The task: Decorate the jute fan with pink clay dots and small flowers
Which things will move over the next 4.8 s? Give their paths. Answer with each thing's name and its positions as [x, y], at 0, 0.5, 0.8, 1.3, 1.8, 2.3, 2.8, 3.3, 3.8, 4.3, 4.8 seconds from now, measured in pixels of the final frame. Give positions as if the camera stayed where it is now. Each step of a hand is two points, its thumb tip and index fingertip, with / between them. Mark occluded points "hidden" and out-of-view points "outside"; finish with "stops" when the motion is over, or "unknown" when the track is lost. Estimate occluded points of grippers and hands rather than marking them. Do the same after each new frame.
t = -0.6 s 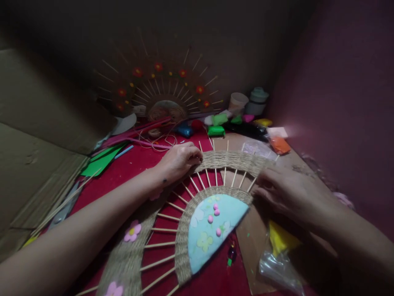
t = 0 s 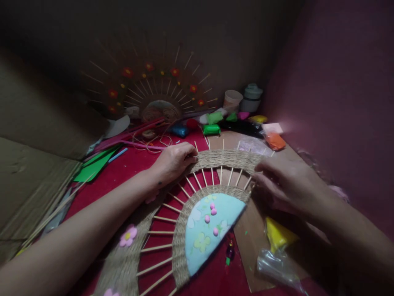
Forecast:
small pink clay ball: [212, 206] [212, 206] [212, 206] [212, 206] [212, 206] [212, 206] [214, 202] [216, 197] [218, 190] hidden hidden
small pink clay ball: [214, 211] [214, 211] [214, 211] [214, 211] [214, 211] [214, 211] [215, 206] [216, 200] [218, 192] [222, 172] hidden
left hand: [196, 159]/[196, 158] [196, 159]/[195, 162] [196, 158]/[194, 162] [197, 160]/[194, 164] [195, 163]/[192, 171] [177, 148]/[180, 148] [173, 146]/[175, 146] [212, 205]/[217, 200] [217, 197]/[212, 198] [195, 165]/[194, 172] [190, 153]/[189, 158]
right hand: [256, 174]/[259, 177] [265, 159]/[262, 163] [265, 160]/[261, 164] [262, 161]/[259, 165] [261, 161]/[258, 165] [239, 195]/[231, 197] [215, 211]/[217, 215] [222, 203]/[218, 207] [219, 196]/[215, 191] [214, 178]/[219, 171] [201, 163]/[202, 162]

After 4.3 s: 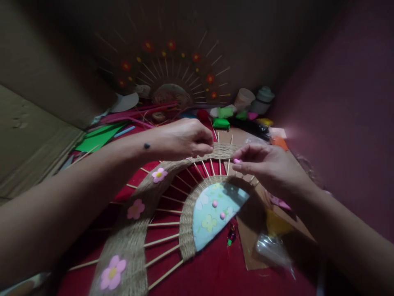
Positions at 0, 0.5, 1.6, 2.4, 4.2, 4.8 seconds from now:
left hand: [211, 151]/[208, 158] [206, 140]/[202, 145] [207, 142]/[204, 147] [211, 143]/[210, 152] [204, 151]/[203, 155] [207, 153]/[208, 155]
right hand: [231, 165]/[234, 160] [210, 152]/[211, 152] [210, 151]/[206, 157] [212, 145]/[210, 141] [216, 152]/[210, 158] [220, 152]/[210, 156]

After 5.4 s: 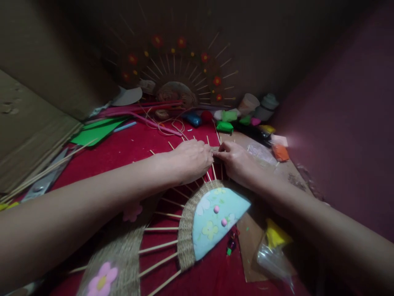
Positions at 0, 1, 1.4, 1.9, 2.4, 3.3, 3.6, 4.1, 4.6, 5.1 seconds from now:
small pink clay ball: [216, 209] [216, 209] [214, 187] [211, 163] [209, 143] [208, 147] [208, 149] hidden hidden hidden
small pink clay ball: [224, 222] hidden hidden hidden [216, 143] [211, 148] [210, 149] hidden hidden hidden
left hand: [209, 160]/[206, 161] [213, 204]/[215, 207] [223, 215]/[219, 213] [221, 206]/[221, 209] [212, 147]/[216, 146] [206, 143]/[207, 144] [206, 146]/[208, 145] [212, 147]/[211, 148] [208, 147]/[209, 149] [209, 155]/[209, 156]
right hand: [221, 158]/[211, 160] [227, 223]/[221, 222] [234, 222]/[232, 231] [242, 206]/[237, 209] [217, 145]/[214, 146] [216, 148]/[209, 150] [219, 151]/[209, 152] [221, 150]/[210, 150] [219, 152]/[210, 151] [218, 156]/[211, 156]

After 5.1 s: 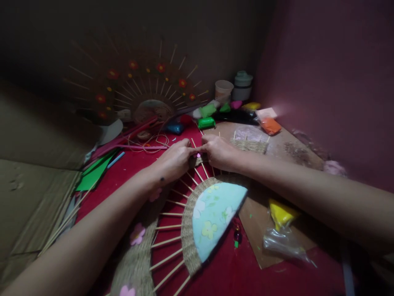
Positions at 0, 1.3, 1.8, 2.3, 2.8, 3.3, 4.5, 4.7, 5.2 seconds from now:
jute fan with light blue centre: [191, 199] [192, 200] [191, 205] [186, 209] [182, 220] [182, 224] [181, 226] stops
left hand: [196, 157]/[198, 157] [176, 145]/[180, 145] [184, 141]/[185, 130] [193, 143]/[195, 142] [194, 138]/[195, 138] [192, 128]/[189, 159] [194, 130]/[189, 149] stops
right hand: [206, 155]/[200, 156] [206, 148]/[198, 146] [198, 144]/[195, 141] [195, 139]/[188, 140] [199, 151]/[188, 143] [189, 175]/[186, 160] [189, 185]/[185, 161] [190, 179]/[188, 160] [191, 183]/[190, 165]

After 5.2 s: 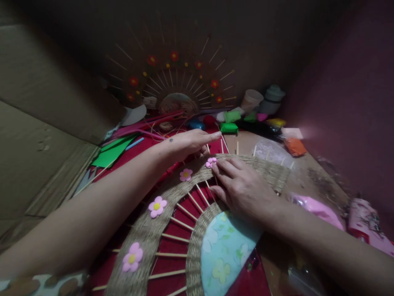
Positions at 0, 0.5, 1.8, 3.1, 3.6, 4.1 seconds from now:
left hand: [225, 134]/[212, 149] [225, 137]/[216, 150] [224, 134]/[212, 147] [225, 134]/[214, 145] stops
right hand: [211, 186]/[211, 167] [210, 186]/[209, 163] [207, 197]/[206, 167] [212, 193]/[222, 153] [203, 216]/[208, 162] [209, 215]/[212, 153]

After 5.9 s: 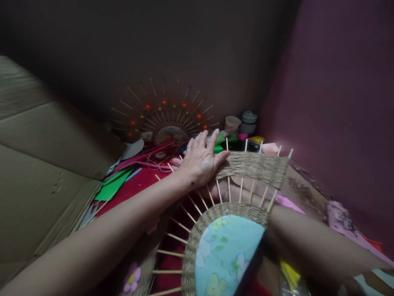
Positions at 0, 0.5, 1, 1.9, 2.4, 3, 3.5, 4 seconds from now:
jute fan with light blue centre: [196, 233] [198, 239] [200, 246] [186, 216] stops
plastic bag of yellow clay: [291, 278] [291, 278] [291, 278] [291, 278] [260, 241] [231, 208] [234, 221] [238, 222]

